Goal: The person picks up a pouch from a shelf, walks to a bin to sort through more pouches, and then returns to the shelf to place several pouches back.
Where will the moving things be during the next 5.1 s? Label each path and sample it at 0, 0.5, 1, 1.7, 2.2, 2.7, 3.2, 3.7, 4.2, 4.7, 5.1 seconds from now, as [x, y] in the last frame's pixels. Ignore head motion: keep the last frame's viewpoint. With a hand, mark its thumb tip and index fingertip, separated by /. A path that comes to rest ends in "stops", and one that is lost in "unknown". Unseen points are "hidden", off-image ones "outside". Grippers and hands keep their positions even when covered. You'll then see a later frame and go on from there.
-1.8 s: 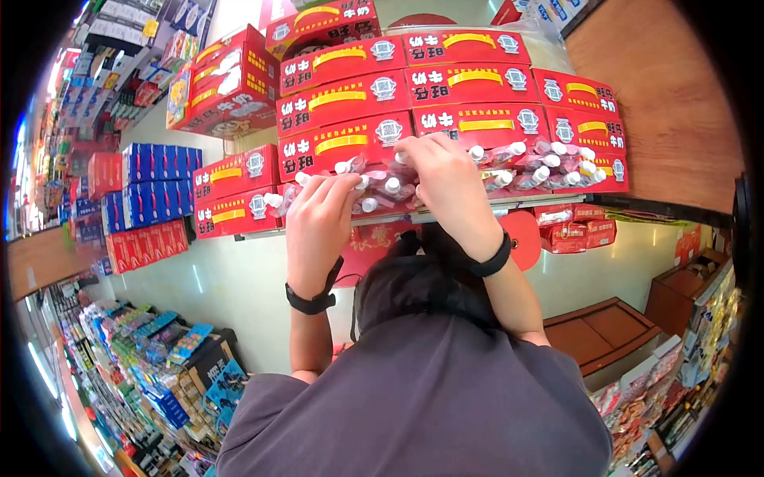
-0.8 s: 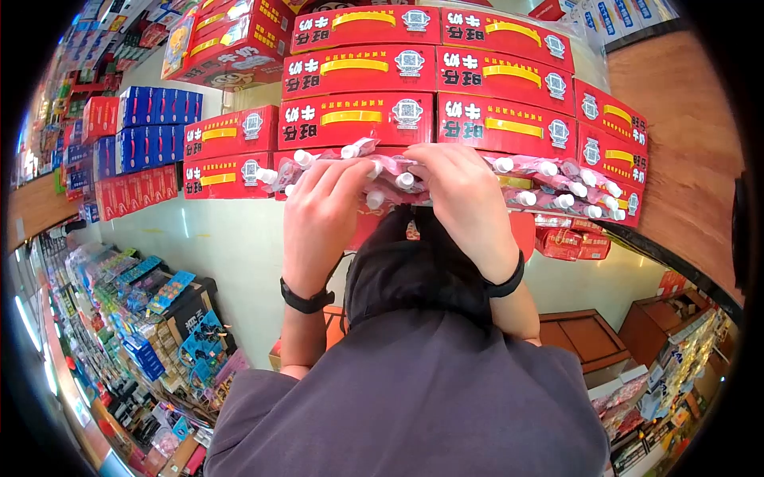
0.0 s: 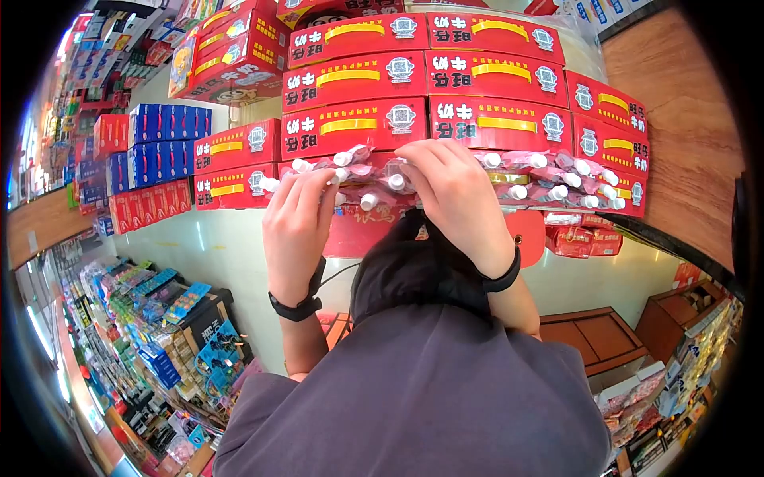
left hand: [331, 189]/[329, 176] [328, 181]/[323, 169] [346, 162]/[341, 152] [357, 166]/[354, 154] [299, 194]/[296, 186] [278, 252]/[276, 250] [330, 274]/[328, 269] [409, 303]/[410, 297] [493, 398]/[501, 392] [503, 428]/[510, 427] [504, 438]/[509, 437]
right hand: [411, 171]/[409, 156] [408, 171]/[410, 156] [407, 175]/[404, 158] [400, 176]/[402, 160] [426, 209]/[429, 192] [371, 277]/[369, 265] [354, 310]/[358, 298] [404, 336]/[415, 317] [484, 395]/[501, 384] [492, 423]/[508, 418] [494, 437]/[507, 434]

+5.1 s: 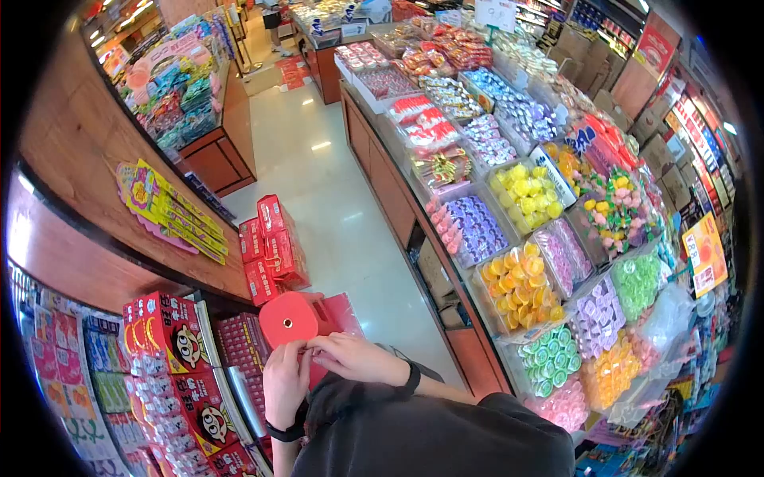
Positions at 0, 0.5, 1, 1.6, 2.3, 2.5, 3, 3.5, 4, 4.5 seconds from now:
left hand: [308, 354]/[302, 348] [303, 312]/[298, 307] [267, 250]/[264, 241] [287, 196]/[286, 192] [355, 131]/[353, 130] [376, 123]/[374, 122] [386, 112]/[388, 109] [402, 106]/[402, 105] [412, 117]/[406, 120] [412, 117]/[406, 120]
right hand: [321, 362]/[311, 345] [315, 321]/[307, 304] [275, 259]/[269, 241] [292, 201]/[290, 195] [360, 134]/[358, 130] [383, 127]/[376, 122] [405, 116]/[402, 109] [413, 117]/[420, 113] [422, 136]/[428, 137] [464, 121]/[470, 122]

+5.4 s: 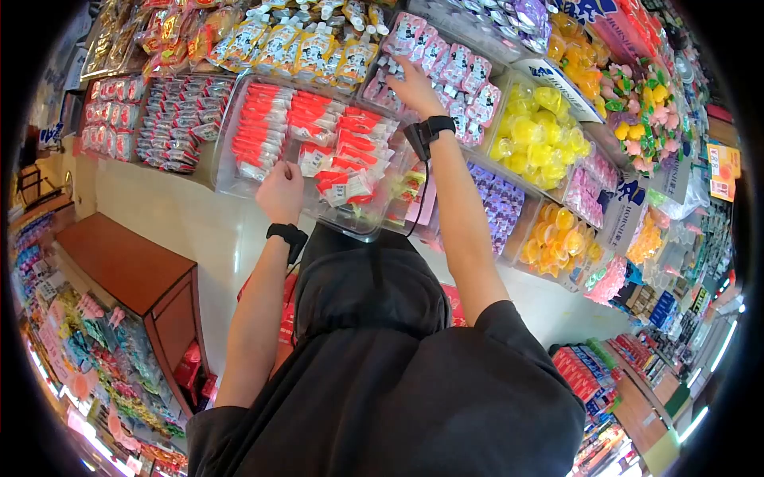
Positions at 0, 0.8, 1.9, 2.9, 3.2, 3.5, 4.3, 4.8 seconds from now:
right hand: [386, 77]/[393, 56] [384, 78]/[388, 62] [386, 78]/[390, 65] [391, 78]/[394, 71] [389, 81]/[395, 70] [388, 78]/[396, 67] [401, 79]/[408, 74] [423, 68]/[439, 66]

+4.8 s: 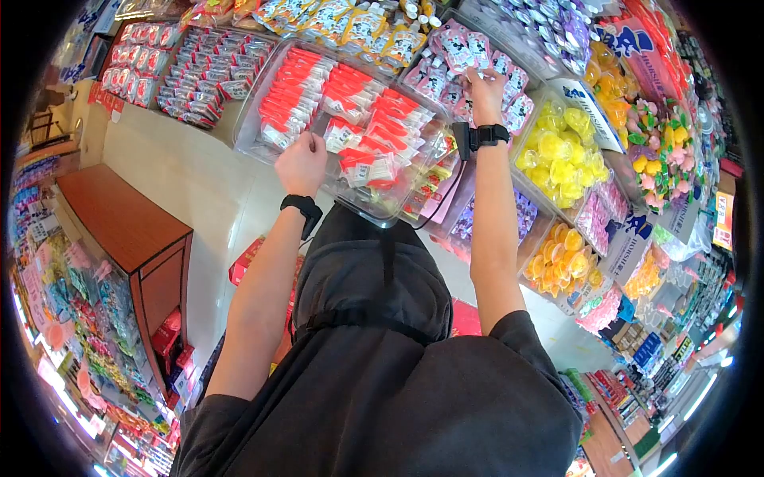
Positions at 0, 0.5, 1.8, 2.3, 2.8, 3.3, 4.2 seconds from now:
pink and white spouted drink pouch: [455, 48] [453, 80] [378, 180] [363, 198] [368, 160] [356, 161] [352, 163]
pink and white spouted drink pouch: [474, 51] [466, 85] [390, 192] [373, 214] [387, 167] [371, 176] [378, 173]
left hand: [317, 136]/[311, 148] [317, 139]/[310, 151] [369, 179]/[358, 136] [376, 208]/[391, 163] [371, 182]/[370, 168] [363, 162]/[365, 155] [351, 141]/[359, 151]
right hand: [466, 67]/[481, 68] [479, 87]/[486, 86] [398, 185]/[406, 166] [389, 212]/[382, 178] [383, 180]/[408, 153] [347, 187]/[391, 166] [354, 184]/[395, 172]

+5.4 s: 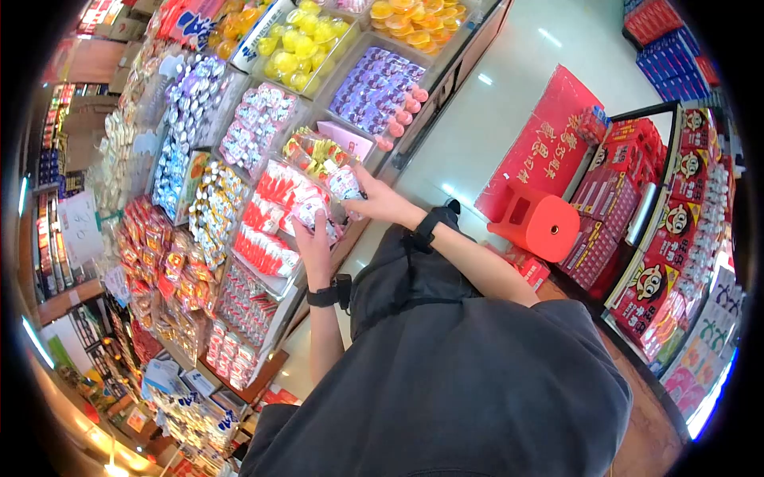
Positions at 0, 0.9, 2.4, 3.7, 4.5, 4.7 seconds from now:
pink and white spouted drink pouch: [310, 215] [437, 159] [571, 80] [653, 92] [681, 124] [687, 123]
pink and white spouted drink pouch: [345, 185] [486, 152] [591, 98] [659, 111] [687, 146] [695, 145]
left hand: [317, 212]/[311, 208] [462, 173]/[437, 148] [577, 96]/[578, 81] [656, 105]/[656, 94] [681, 134]/[682, 128] [687, 130]/[689, 128]
right hand: [345, 203]/[346, 169] [488, 165]/[484, 153] [584, 93]/[589, 102] [662, 110]/[657, 108] [687, 140]/[685, 148] [695, 140]/[693, 147]

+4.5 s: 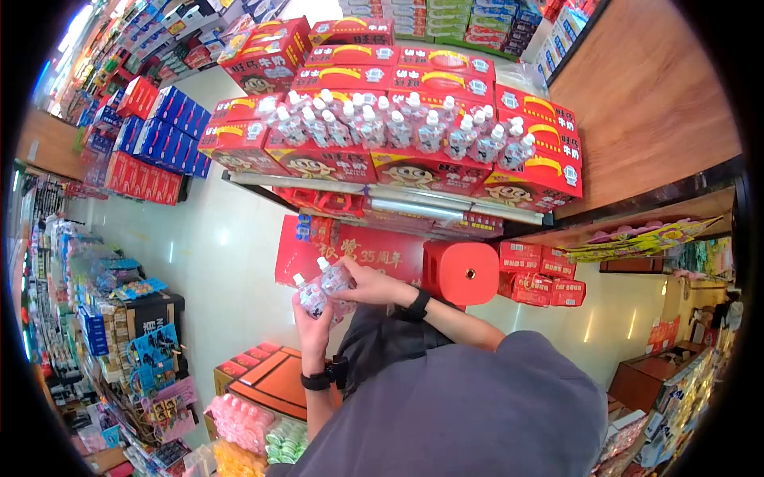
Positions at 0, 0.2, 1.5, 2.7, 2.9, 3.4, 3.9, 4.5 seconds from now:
pink and white spouted drink pouch: [312, 298] [295, 280] [231, 203] [255, 127] [262, 129] stops
pink and white spouted drink pouch: [335, 279] [322, 264] [255, 196] [271, 107] [273, 110] stops
left hand: [331, 301]/[312, 286] [310, 286]/[294, 268] [236, 204]/[231, 191] [240, 123]/[242, 120] [247, 125]/[249, 123] [261, 127]/[258, 117] [251, 150]/[249, 142] [275, 201]/[275, 201]
right hand: [335, 296]/[335, 269] [313, 273]/[318, 252] [236, 187]/[243, 173] [260, 90]/[261, 89] [263, 95]/[262, 93] [272, 99]/[267, 93] [271, 82]/[267, 78] [306, 204]/[308, 198]

